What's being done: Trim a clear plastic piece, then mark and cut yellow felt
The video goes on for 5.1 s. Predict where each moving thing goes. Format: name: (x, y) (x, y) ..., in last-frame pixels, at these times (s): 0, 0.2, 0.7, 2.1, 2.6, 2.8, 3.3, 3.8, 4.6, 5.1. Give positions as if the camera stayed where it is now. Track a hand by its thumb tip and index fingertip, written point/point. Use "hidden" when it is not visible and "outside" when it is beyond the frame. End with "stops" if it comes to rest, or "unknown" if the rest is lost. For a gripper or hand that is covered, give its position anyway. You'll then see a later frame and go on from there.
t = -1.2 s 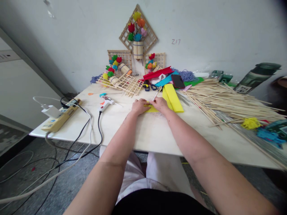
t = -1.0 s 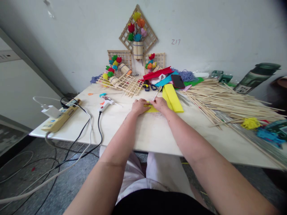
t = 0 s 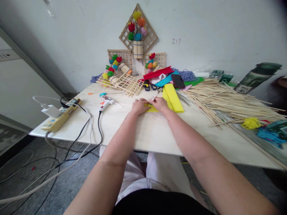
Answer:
left hand: (150, 107)/(150, 103) (150, 107)/(149, 103) (150, 107)/(149, 103) (155, 110)/(151, 104) (158, 111)/(151, 104) stops

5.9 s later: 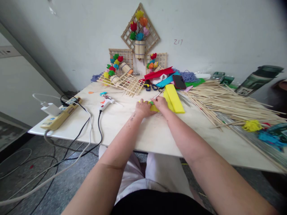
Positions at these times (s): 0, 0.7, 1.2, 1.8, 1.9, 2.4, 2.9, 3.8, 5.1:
white marking pen: (158, 96) (160, 95) (157, 99) (154, 102) (154, 102) (159, 98) (160, 97) (161, 95) (159, 95)
right hand: (151, 98)/(153, 100) (154, 98)/(154, 99) (157, 100)/(154, 97) (156, 101)/(153, 99) (156, 101)/(153, 99) (156, 98)/(155, 97) (155, 96)/(154, 96) (155, 98)/(154, 100) (153, 98)/(154, 99)

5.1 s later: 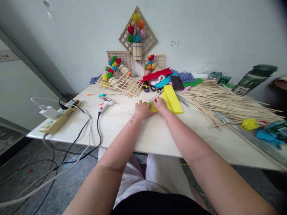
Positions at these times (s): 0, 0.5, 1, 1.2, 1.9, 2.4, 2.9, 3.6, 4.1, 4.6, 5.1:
white marking pen: (157, 96) (158, 96) (155, 101) (154, 102) (157, 102) (156, 105) (155, 106) (154, 107) (154, 107) (157, 101) (159, 96)
left hand: (157, 112)/(150, 106) (157, 112)/(151, 106) (156, 110)/(149, 106) (156, 111)/(149, 106) (153, 110)/(147, 105) (152, 111)/(146, 104) (151, 113)/(146, 105) (150, 113)/(148, 107) (151, 109)/(148, 108) stops
right hand: (151, 99)/(153, 100) (152, 99)/(152, 99) (153, 100)/(151, 99) (152, 101)/(151, 100) (154, 101)/(154, 99) (153, 105)/(152, 103) (153, 106)/(151, 104) (154, 107)/(150, 105) (153, 107)/(150, 105) (153, 102)/(152, 103) (152, 102)/(152, 102)

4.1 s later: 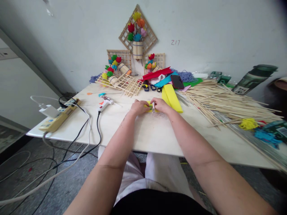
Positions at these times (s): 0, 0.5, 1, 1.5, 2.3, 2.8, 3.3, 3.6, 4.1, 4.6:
white marking pen: (153, 106) (156, 100) (159, 95) (158, 94) stops
right hand: (153, 106)/(150, 105) (152, 102)/(152, 102) stops

